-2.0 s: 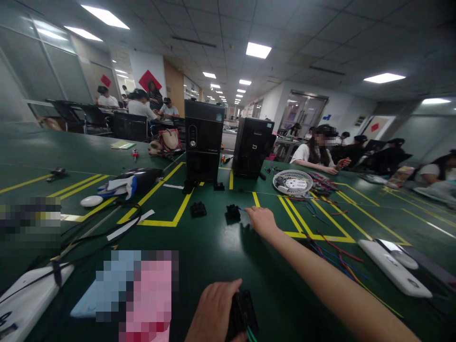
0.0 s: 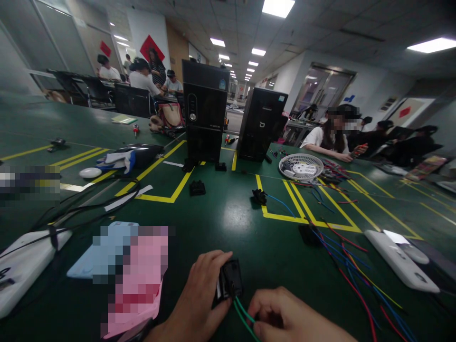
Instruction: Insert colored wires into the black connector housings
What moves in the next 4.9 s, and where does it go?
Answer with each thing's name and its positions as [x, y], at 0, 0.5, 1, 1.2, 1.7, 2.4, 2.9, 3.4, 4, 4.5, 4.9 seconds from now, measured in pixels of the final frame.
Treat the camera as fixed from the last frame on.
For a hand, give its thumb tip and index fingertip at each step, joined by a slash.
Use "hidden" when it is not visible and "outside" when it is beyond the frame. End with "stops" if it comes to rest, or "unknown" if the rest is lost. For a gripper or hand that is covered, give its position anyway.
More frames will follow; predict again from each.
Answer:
right hand: [258, 330]/[253, 334] [253, 330]/outside [253, 322]/[260, 340] [255, 325]/[258, 333] [251, 322]/outside [248, 323]/[253, 333] [254, 321]/[261, 335] [262, 318]/[268, 339] [258, 312]/[255, 328] [261, 314]/[255, 321] [257, 324]/[257, 337]

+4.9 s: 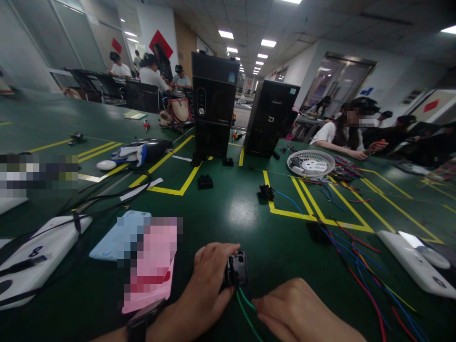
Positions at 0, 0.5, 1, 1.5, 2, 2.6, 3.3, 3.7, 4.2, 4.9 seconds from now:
green wire: [252, 306] [248, 308] [249, 304] [259, 298] [254, 295] [336, 238] [295, 198] [280, 194] [273, 197] hidden
right hand: [263, 313]/[263, 325] [257, 316]/[252, 317] [264, 313]/[253, 311] [269, 303]/[260, 305] [267, 305]/[262, 310] [336, 239]/[335, 230] [297, 200]/[291, 197] [283, 195]/[278, 192] [274, 199]/[272, 197] [268, 201]/[268, 195]

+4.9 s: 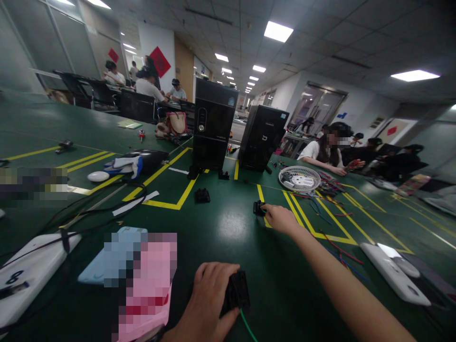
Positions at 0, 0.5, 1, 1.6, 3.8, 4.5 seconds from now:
green wire: [249, 329] [249, 329] [249, 329] [249, 329] [246, 338] [247, 333]
left hand: [225, 305]/[241, 272] [226, 306]/[241, 272] [226, 306]/[241, 272] [226, 308]/[241, 273] [229, 311]/[240, 282] [225, 309]/[239, 283]
right hand: [263, 216]/[263, 209] [264, 214]/[265, 208] [263, 211]/[264, 206] [268, 230]/[261, 230] outside outside/[248, 322]

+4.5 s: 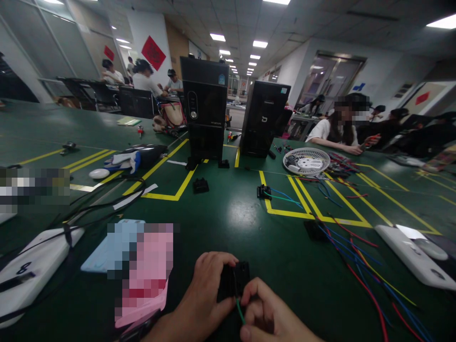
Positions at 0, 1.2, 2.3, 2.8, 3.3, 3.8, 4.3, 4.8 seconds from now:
left hand: [223, 294]/[236, 270] [224, 291]/[241, 258] stops
right hand: [245, 339]/[245, 308] [243, 341]/outside outside/[227, 338] [237, 340]/[226, 338] outside [239, 339]/outside [246, 338]/outside outside

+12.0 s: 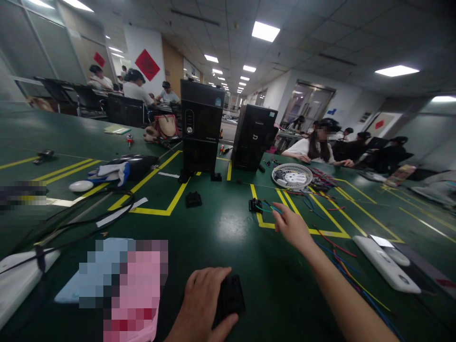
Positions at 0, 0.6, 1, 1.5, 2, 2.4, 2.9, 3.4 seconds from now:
green wire: [279, 213] [262, 208] [262, 209] hidden hidden hidden hidden hidden
right hand: [274, 212]/[271, 205] [261, 204]/[263, 201] [261, 206]/[263, 202] [258, 210]/[260, 205] [260, 209]/[261, 204] [259, 208]/[260, 204] [257, 208]/[257, 203] [255, 208]/[256, 205]

